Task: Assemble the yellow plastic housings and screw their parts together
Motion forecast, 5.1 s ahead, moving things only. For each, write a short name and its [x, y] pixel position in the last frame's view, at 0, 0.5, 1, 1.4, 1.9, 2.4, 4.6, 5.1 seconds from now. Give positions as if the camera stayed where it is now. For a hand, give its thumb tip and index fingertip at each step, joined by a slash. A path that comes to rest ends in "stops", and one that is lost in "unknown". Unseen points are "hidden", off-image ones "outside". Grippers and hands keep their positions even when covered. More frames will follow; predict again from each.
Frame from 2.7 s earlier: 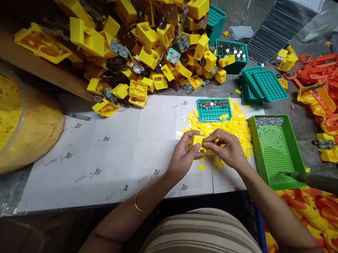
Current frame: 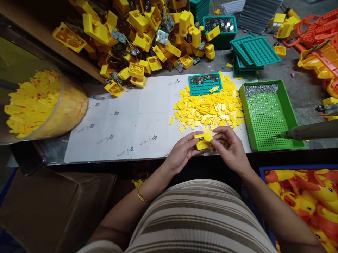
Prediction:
yellow plastic housing with battery cover: [203, 142] [202, 140] [211, 141] [230, 141] [232, 142] [232, 141] hidden hidden
grey electric screwdriver: [315, 131] [315, 131] outside outside outside outside hidden hidden
yellow housing with wired circuit board: hidden hidden hidden hidden hidden hidden [129, 72] [140, 87]
left hand: [199, 139]/[203, 133] [204, 138]/[206, 134] [215, 137]/[214, 133] [234, 137]/[232, 137] [237, 137]/[236, 137] [237, 137]/[237, 137] [132, 88]/[131, 86] [144, 92]/[138, 79]
right hand: [211, 141]/[211, 136] [206, 142]/[204, 141] unknown

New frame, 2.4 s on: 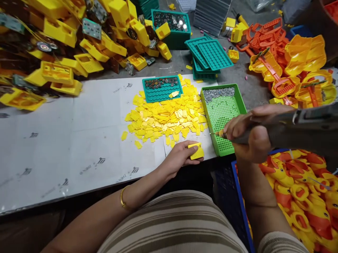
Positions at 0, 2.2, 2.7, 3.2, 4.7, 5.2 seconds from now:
grey electric screwdriver: [293, 129] hidden hidden hidden [195, 163] [195, 163]
yellow housing with wired circuit board: hidden [30, 80] [68, 98] [67, 150] [99, 167] [103, 161]
bunch of yellow housings with brown board: hidden hidden hidden [38, 133] [55, 138] [55, 138]
left hand: [199, 147]/[201, 146] [41, 103]/[45, 99] [75, 105]/[62, 87] [81, 155]/[52, 136] [92, 165]/[110, 159] [91, 158]/[107, 154]

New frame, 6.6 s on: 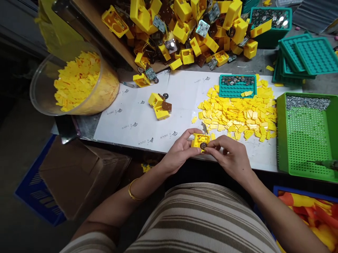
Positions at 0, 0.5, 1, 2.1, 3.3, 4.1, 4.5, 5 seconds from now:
yellow housing with wired circuit board: [201, 142] [202, 142] [204, 140] [205, 141] [214, 154] [213, 149] [212, 141] [216, 143]
left hand: [204, 149]/[202, 134] [208, 150]/[204, 135] [211, 148]/[207, 134] [213, 146]/[207, 135] [226, 163]/[217, 151] [222, 149]/[221, 147] [213, 143]/[219, 135] [217, 145]/[222, 135]
right hand: [207, 148]/[207, 148] [209, 146]/[209, 144] [209, 143]/[210, 142] [214, 148]/[209, 146] [226, 142]/[217, 137] [230, 140]/[226, 138] [224, 150]/[219, 147] [228, 156]/[217, 151]

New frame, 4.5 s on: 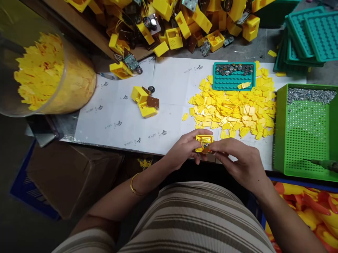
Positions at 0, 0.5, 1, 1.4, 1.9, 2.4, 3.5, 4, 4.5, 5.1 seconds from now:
yellow housing with wired circuit board: [204, 143] [207, 145] [208, 145] [208, 145] [208, 147] [207, 145] [208, 146] [212, 147] stops
left hand: [205, 145]/[212, 135] [208, 148]/[216, 135] [208, 151]/[216, 136] [206, 155]/[217, 137] [209, 150]/[218, 138] [208, 149]/[217, 137] [209, 151]/[214, 139] [210, 148]/[215, 137] [210, 150]/[219, 138] [220, 156]/[218, 141]
right hand: [216, 154]/[210, 151] [220, 160]/[208, 155] [220, 160]/[214, 158] [217, 164]/[209, 162] [214, 165]/[208, 162] [213, 166]/[208, 162] [218, 165]/[208, 158] [219, 165]/[212, 159] [222, 157]/[216, 152] [225, 150]/[220, 151]

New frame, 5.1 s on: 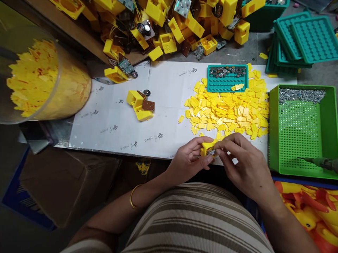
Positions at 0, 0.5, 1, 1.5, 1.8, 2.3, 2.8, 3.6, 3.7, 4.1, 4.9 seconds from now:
yellow housing with wired circuit board: [209, 148] [205, 148] [225, 143] [226, 139] [225, 140] [225, 144] [225, 144] [223, 143] [221, 142] [220, 143] [222, 136]
left hand: [215, 158]/[213, 143] [210, 150]/[209, 140] [228, 143]/[225, 134] [226, 144]/[227, 128] [225, 143]/[226, 131] [228, 149]/[228, 136] [229, 151]/[228, 136] [226, 151]/[224, 137] [226, 151]/[224, 137] [226, 149]/[223, 139] [227, 146]/[224, 132]
right hand: [220, 151]/[215, 152] [212, 144]/[208, 143] unknown

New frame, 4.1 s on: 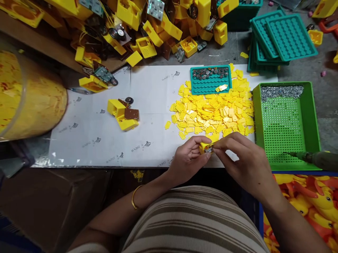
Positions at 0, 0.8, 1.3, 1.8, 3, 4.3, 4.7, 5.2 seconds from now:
yellow housing with wired circuit board: [206, 148] [208, 141] [209, 151] [203, 149] [196, 145] [197, 148] [196, 150] [194, 152]
left hand: [213, 154]/[209, 143] [213, 151]/[211, 135] [207, 144]/[211, 137] [199, 145]/[204, 138] [197, 148]/[195, 136] [196, 153]/[196, 139] [196, 156]/[196, 141] [195, 161]/[195, 145]
right hand: [216, 149]/[214, 150] [210, 144]/[211, 144] [207, 142]/[205, 141] [207, 153]/[201, 139] [207, 164]/[202, 166] [207, 168]/[203, 172] [210, 169]/[205, 170] [203, 172]/[195, 168]

